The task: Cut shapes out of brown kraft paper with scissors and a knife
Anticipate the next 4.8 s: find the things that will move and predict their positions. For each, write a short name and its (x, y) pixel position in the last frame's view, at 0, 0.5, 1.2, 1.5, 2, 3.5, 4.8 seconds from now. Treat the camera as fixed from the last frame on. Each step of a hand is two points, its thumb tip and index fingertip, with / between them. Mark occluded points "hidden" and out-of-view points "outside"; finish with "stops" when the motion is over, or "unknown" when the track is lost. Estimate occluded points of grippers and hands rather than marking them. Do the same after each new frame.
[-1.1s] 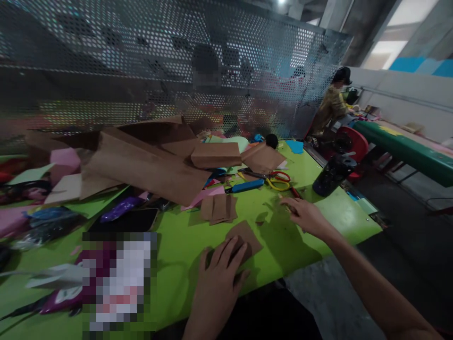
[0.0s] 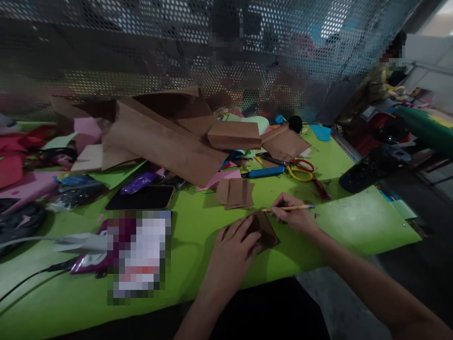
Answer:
yellow pencil: (288, 208) (285, 207) (296, 225) (298, 230) (279, 209) (275, 210) (268, 213)
left hand: (256, 245)/(261, 236) (257, 244)/(261, 236) (252, 244)/(261, 236) (253, 244)/(260, 235) (257, 244)/(260, 237) (253, 247)/(257, 237) (245, 242)/(253, 236)
right hand: (272, 210)/(275, 211) (270, 209)/(274, 210) (283, 232)/(285, 232) (286, 237)/(289, 237) (268, 208)/(272, 209) (265, 210)/(269, 211) (262, 210)/(268, 211)

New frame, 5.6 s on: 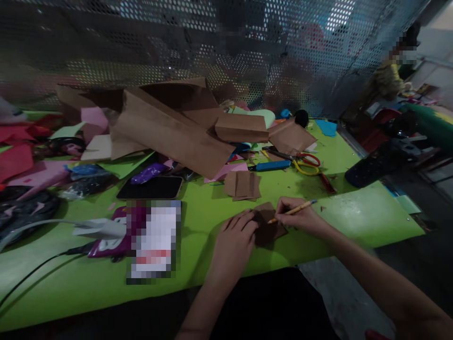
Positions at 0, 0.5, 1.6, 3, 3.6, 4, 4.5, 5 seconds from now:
yellow pencil: (292, 211) (290, 204) (298, 226) (297, 220) (278, 205) (283, 212) (285, 214) (277, 211)
left hand: (250, 231)/(259, 227) (249, 232)/(256, 229) (249, 234)/(257, 231) (244, 238)/(254, 233) (249, 239)/(255, 233) (246, 239)/(254, 233) stops
right hand: (276, 218)/(280, 219) (271, 207)/(276, 209) (281, 234)/(284, 236) (277, 228)/(280, 229) (260, 208)/(264, 210) (266, 219)/(271, 219) (266, 218)/(273, 219) (259, 215)/(264, 216)

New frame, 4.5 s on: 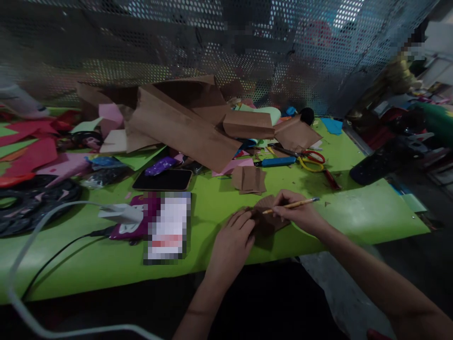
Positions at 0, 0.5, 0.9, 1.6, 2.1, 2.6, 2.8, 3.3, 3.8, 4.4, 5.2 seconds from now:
yellow pencil: (290, 206) (282, 203) (296, 220) (280, 207) (295, 223) (282, 208) (280, 209) (299, 200) (284, 213) (294, 208) (285, 218)
left hand: (249, 232)/(259, 224) (250, 230)/(258, 224) (248, 231)/(258, 228) (255, 233)/(260, 230) (253, 233)/(260, 230) (262, 242)/(266, 227) (262, 242)/(266, 226) (260, 242)/(266, 227) (263, 245)/(267, 229) stops
right hand: (272, 209)/(278, 211) (265, 207)/(270, 208) (279, 227)/(282, 230) (263, 211)/(265, 211) (279, 233)/(281, 234) (264, 211)/(268, 213) (263, 211)/(266, 213) (280, 198)/(283, 201) (266, 216)/(269, 217) (277, 206)/(278, 209) (268, 223)/(270, 224)

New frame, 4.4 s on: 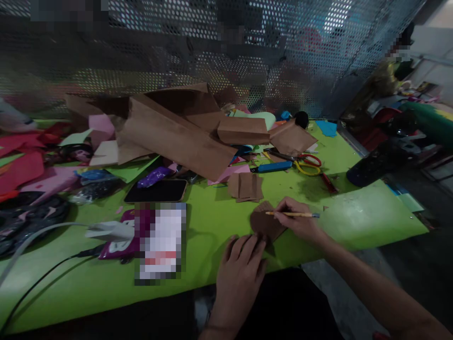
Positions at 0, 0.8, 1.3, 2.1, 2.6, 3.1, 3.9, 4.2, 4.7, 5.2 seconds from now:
yellow pencil: (292, 214) (284, 227) (304, 211) (289, 233) (309, 216) (292, 236) (309, 230) (296, 239) (311, 228) (315, 210)
left hand: (262, 256)/(267, 238) (263, 256)/(268, 239) (264, 255)/(269, 239) (262, 259)/(268, 242) (260, 258)/(269, 243) (261, 262)/(272, 241) (260, 261)/(271, 245) (261, 265)/(273, 246) (262, 262)/(273, 247) (259, 256)/(263, 229)
right hand: (275, 214)/(277, 216) (267, 232)/(269, 234) (287, 209)/(288, 212) (271, 237)/(272, 240) (291, 214)/(294, 216) (274, 240)/(276, 242) (287, 229)/(290, 232) (278, 244)/(280, 246) (292, 226)/(294, 229) (304, 199)/(295, 196)

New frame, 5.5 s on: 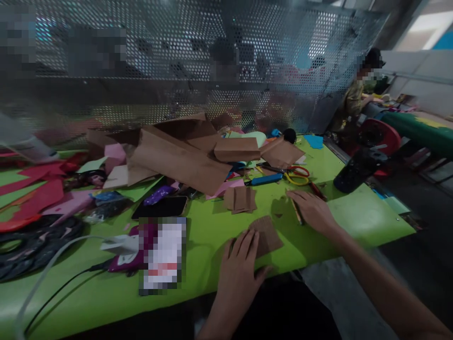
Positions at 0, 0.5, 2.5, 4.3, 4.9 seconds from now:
small brown kraft paper piece: (264, 236) (257, 230) (259, 178) (269, 182) (268, 183)
left hand: (265, 261)/(259, 233) (249, 235)/(253, 234) (256, 181)/(256, 184) (263, 185)/(264, 183) (261, 187)/(266, 184)
right hand: (301, 202)/(287, 194) (283, 197)/(271, 197) (265, 190)/(264, 179) (270, 183)/(273, 186) (271, 181)/(278, 186)

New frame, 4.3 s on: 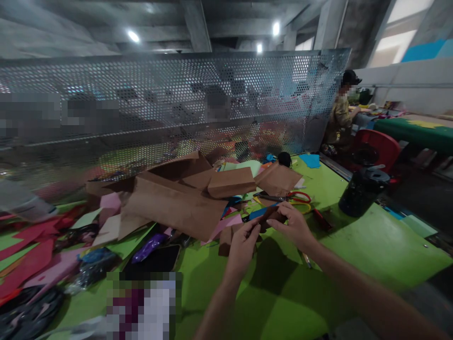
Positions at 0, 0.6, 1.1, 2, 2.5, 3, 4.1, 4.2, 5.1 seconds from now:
small brown kraft paper piece: (268, 218) (267, 221) (267, 222) (270, 225) (269, 220) (268, 220) (271, 221) (271, 220) (251, 212)
left hand: (261, 224)/(263, 219) (260, 227)/(265, 221) (255, 230)/(263, 217) (263, 230)/(270, 228) (267, 229)/(268, 227) (263, 226)/(264, 232) (261, 227)/(257, 242) (261, 227)/(257, 242) (248, 216)/(244, 232)
right hand: (269, 220)/(273, 223) (270, 218)/(279, 222) (271, 214)/(271, 219) (270, 218)/(273, 216) (271, 216)/(276, 213) (272, 216)/(278, 214) (263, 229)/(263, 218) (265, 226)/(267, 221) (298, 202)/(291, 197)

